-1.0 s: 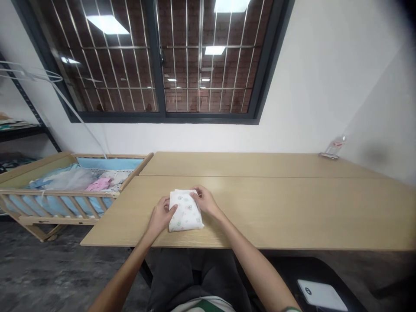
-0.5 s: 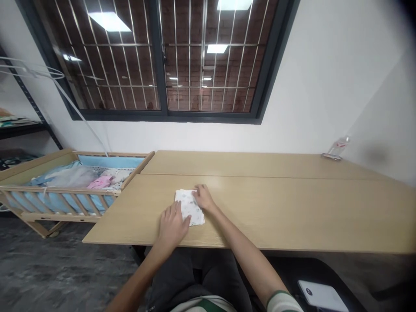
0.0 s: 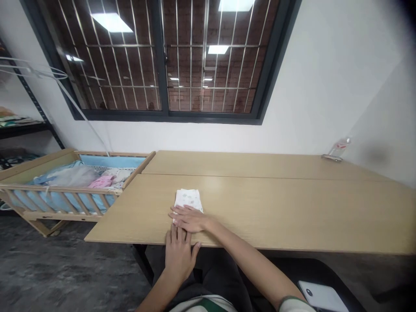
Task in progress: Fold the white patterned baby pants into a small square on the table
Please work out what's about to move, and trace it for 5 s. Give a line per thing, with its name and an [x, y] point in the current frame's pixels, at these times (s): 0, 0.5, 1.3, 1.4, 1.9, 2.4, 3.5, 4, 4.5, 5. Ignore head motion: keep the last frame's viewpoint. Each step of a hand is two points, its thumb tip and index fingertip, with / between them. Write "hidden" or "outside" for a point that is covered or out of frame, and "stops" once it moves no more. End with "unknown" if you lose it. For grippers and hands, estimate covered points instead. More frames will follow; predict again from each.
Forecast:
white patterned baby pants: [188, 205] [188, 210] [192, 215] [194, 220] [196, 219] [195, 209] [194, 209] [195, 208] [197, 199] [197, 209]
left hand: [196, 240]/[188, 227] [195, 241]/[190, 223] [185, 242]/[185, 231] [186, 248]/[186, 236] [183, 227]/[186, 226] [184, 211]/[184, 212] [196, 216]/[187, 201] [192, 219]/[192, 204] [188, 202]/[188, 198] [187, 219]/[187, 210]
right hand: [174, 222]/[167, 214] [182, 197]/[182, 188] [200, 250]/[196, 223] [205, 250]/[198, 227] [209, 242]/[200, 229] [206, 208]/[205, 208] [196, 215]/[200, 199] [203, 220]/[201, 202] [208, 192]/[207, 185] [197, 195]/[198, 192]

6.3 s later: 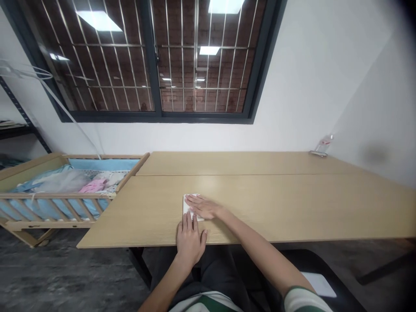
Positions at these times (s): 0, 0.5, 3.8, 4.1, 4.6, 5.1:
white patterned baby pants: [192, 207] [193, 207] [125, 274] [172, 231] [193, 224] [194, 224]
left hand: [203, 228]/[195, 214] [202, 229]/[194, 214] [85, 254]/[84, 251] [133, 213]/[132, 212] [173, 193]/[171, 198] [183, 209]/[181, 200]
right hand: [189, 207]/[184, 199] [193, 197]/[190, 189] [167, 238]/[164, 235] [207, 206]/[200, 200] [212, 191]/[208, 189] [207, 202]/[206, 204]

